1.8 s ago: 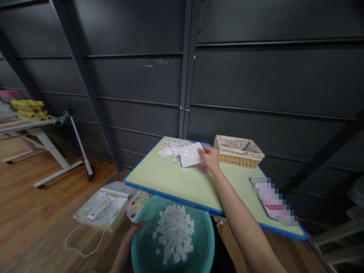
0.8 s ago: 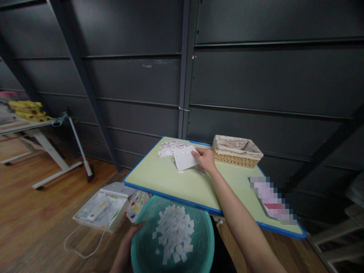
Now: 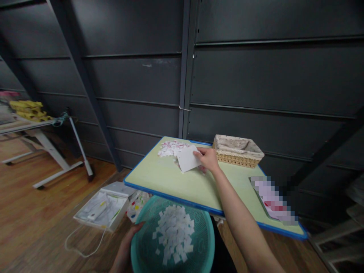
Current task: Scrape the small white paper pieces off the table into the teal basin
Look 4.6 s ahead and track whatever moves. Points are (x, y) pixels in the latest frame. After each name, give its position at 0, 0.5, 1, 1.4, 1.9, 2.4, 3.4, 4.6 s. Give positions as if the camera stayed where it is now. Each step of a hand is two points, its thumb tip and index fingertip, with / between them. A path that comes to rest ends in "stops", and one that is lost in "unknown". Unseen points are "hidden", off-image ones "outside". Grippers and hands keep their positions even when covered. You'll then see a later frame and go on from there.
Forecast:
white scraper card: (188, 159) (191, 154) (191, 156) (187, 156) (188, 157) (194, 163) (196, 185) (194, 157)
left hand: (147, 224)/(148, 224) (147, 224)/(149, 221) (147, 224)/(148, 222) (148, 225)/(150, 221) (148, 225)/(150, 222) (152, 223)/(153, 219) (155, 222)/(157, 220) (153, 223)/(152, 219)
right hand: (195, 152)/(193, 154) (198, 148)/(195, 146) (197, 150)/(194, 149) (195, 151)/(192, 150) (194, 153)/(192, 156) (201, 162)/(199, 162) (208, 183)/(204, 177) (202, 154)/(198, 153)

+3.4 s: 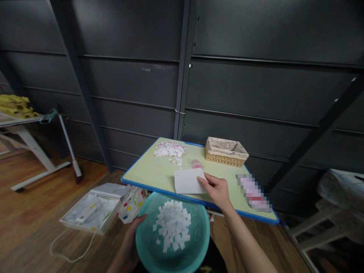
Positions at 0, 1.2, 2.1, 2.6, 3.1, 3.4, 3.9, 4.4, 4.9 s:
white scraper card: (189, 181) (188, 157) (189, 161) (185, 162) (187, 163) (187, 162) (186, 161) (188, 159) (184, 164)
small white paper piece: hidden (179, 168) (179, 174) (178, 174) (178, 174) (178, 176) (177, 175) (181, 170) (178, 177)
right hand: (200, 179)/(197, 175) (196, 154)/(192, 154) (197, 155)/(194, 155) (192, 157)/(189, 156) (194, 158)/(191, 158) (194, 157)/(191, 155) (194, 157)/(191, 157) (195, 156)/(192, 156) (191, 159)/(188, 160)

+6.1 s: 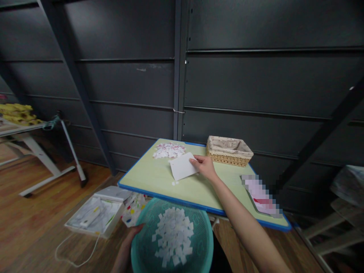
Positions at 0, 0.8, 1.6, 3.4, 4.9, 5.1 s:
white scraper card: (184, 166) (183, 168) (179, 174) (191, 162) (187, 162) (187, 164)
small white paper piece: (175, 183) (172, 184) (170, 193) hidden hidden hidden
small white paper piece: hidden hidden hidden (179, 174) (178, 178) (177, 182)
right hand: (190, 160)/(187, 160) (191, 161)/(188, 161) (185, 167)/(183, 168) (198, 156)/(195, 159) (194, 158)/(191, 156) (193, 158)/(191, 157)

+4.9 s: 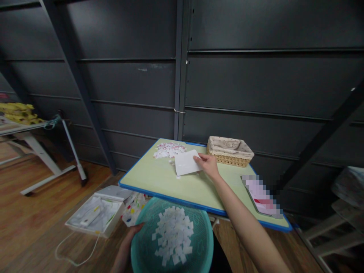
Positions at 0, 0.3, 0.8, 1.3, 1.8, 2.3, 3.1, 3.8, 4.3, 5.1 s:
white scraper card: (188, 162) (187, 164) (185, 166) (186, 166) (182, 171) (180, 172) (187, 165) (180, 174) (189, 158) (186, 157)
small white paper piece: (179, 177) (177, 182) (176, 181) (175, 184) (173, 188) hidden hidden hidden hidden hidden
right hand: (194, 158)/(192, 156) (194, 158)/(192, 157) (193, 160)/(190, 158) (192, 160)/(190, 158) (189, 163)/(186, 162) (188, 165)/(184, 163) (193, 160)/(191, 159) (186, 167)/(184, 167) (196, 154)/(195, 153) (193, 156)/(191, 154)

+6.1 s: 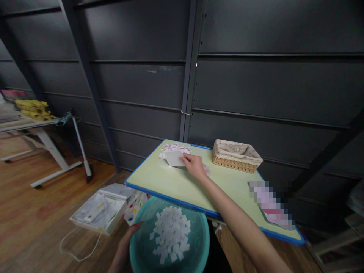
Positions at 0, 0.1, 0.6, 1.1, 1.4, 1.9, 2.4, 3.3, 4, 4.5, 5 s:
white scraper card: (175, 159) (175, 162) (189, 185) (189, 187) (193, 157) (195, 157) (187, 159) (189, 159) (190, 161) (175, 178) (178, 177)
right hand: (181, 157)/(179, 161) (182, 160)/(180, 164) (200, 184)/(197, 183) (200, 184)/(197, 179) (201, 155)/(200, 153) (202, 156)/(199, 153) (194, 159)/(191, 156) (196, 157)/(194, 154) (197, 159)/(194, 157) (189, 186)/(181, 185) (189, 187)/(184, 184)

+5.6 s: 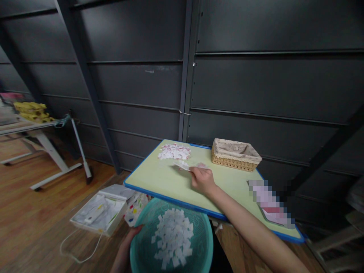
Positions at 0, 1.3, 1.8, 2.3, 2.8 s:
right hand: (194, 173)/(190, 173) (196, 162)/(195, 164) (195, 162)/(194, 164) stops

